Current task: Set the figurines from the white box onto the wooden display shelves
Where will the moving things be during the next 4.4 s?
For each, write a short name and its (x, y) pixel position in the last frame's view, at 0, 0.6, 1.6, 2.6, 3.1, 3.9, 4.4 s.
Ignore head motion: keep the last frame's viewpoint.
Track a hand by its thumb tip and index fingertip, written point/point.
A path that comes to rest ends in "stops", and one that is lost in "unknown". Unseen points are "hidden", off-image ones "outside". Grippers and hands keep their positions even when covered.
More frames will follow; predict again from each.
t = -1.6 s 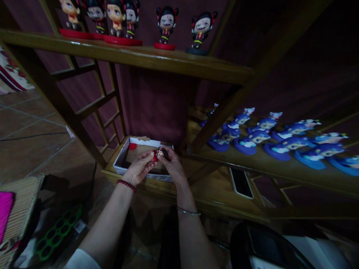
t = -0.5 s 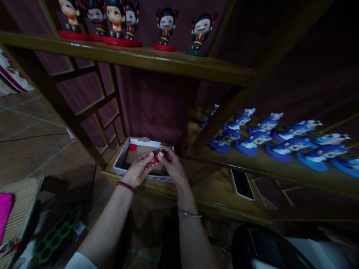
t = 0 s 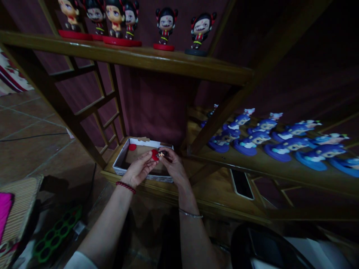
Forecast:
red round figurine base: (155, 155) (155, 153) (139, 233) hidden hidden hidden hidden
small black-haired figurine: (163, 154) (163, 151) (154, 222) hidden hidden hidden hidden
left hand: (152, 154)/(154, 153) (152, 155)/(154, 149) (130, 221)/(134, 218) unknown
right hand: (161, 157)/(160, 150) (162, 153)/(162, 147) (141, 239)/(139, 199) unknown

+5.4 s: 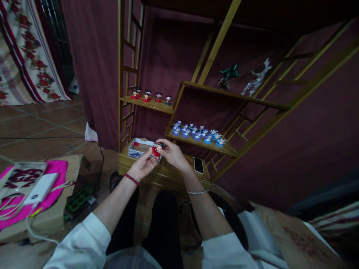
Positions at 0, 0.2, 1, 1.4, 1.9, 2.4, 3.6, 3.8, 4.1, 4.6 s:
red round figurine base: (155, 152) (156, 153) (151, 152) (152, 152) (154, 153) (153, 154) (149, 165) (149, 166) (144, 167) (146, 168)
small black-haired figurine: (159, 146) (160, 148) (156, 148) (158, 148) (160, 148) (158, 149) (154, 159) (154, 161) (150, 162) (152, 165)
left hand: (152, 149)/(155, 150) (153, 150)/(156, 150) (148, 151)/(150, 150) (148, 153)/(151, 150) (150, 154)/(152, 150) (150, 154)/(152, 152) (147, 161)/(151, 165) (147, 161)/(151, 166) (143, 162)/(148, 164) (146, 164)/(150, 167)
right hand: (158, 150)/(155, 143) (159, 152)/(156, 144) (155, 151)/(154, 143) (156, 151)/(154, 143) (158, 151)/(157, 143) (157, 152)/(154, 145) (153, 162)/(148, 158) (154, 164)/(148, 160) (150, 165)/(144, 160) (153, 168)/(146, 163)

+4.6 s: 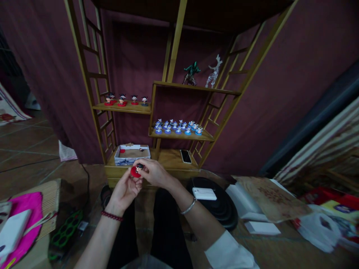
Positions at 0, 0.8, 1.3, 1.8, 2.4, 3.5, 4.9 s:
red round figurine base: (135, 173) (144, 179) (141, 182) (147, 185) (142, 189) (147, 184) (141, 169)
small black-haired figurine: (139, 168) (146, 174) (146, 176) (151, 181) (148, 183) (150, 179) (145, 163)
left hand: (133, 169)/(139, 171) (141, 176)/(143, 176) (138, 176)/(143, 179) (144, 181)/(147, 181) (142, 182)/(148, 188) (146, 178)/(150, 180) (139, 168)/(142, 166)
right hand: (141, 171)/(133, 168) (149, 177)/(141, 173) (146, 179)/(143, 175) (153, 184)/(147, 182) (147, 188)/(142, 183) (151, 183)/(144, 178) (145, 166)/(141, 162)

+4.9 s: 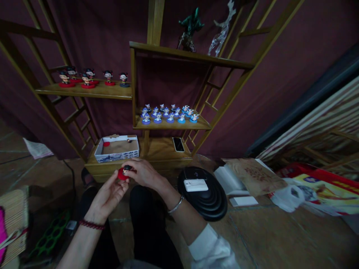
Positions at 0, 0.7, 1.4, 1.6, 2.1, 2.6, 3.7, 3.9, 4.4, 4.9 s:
red round figurine base: (122, 175) (107, 169) (105, 181) (101, 188) (101, 194) (99, 171) (97, 146) (96, 145) (96, 146) (99, 148)
small black-haired figurine: (127, 169) (107, 162) (104, 174) (99, 184) (97, 190) (97, 163) (95, 136) (95, 136) (94, 136) (100, 139)
left hand: (119, 174)/(124, 172) (102, 166)/(109, 165) (98, 179)/(105, 175) (95, 186)/(102, 183) (91, 194)/(100, 189) (94, 172)/(96, 168) (91, 145)/(95, 142) (91, 143)/(95, 142) (89, 143)/(97, 142) (95, 144)/(99, 144)
right hand: (126, 173)/(121, 168) (108, 166)/(98, 160) (105, 178)/(91, 170) (103, 188)/(85, 180) (98, 196)/(83, 188) (97, 167)/(85, 163) (95, 143)/(89, 128) (94, 142)/(88, 133) (93, 145)/(87, 130) (98, 145)/(91, 136)

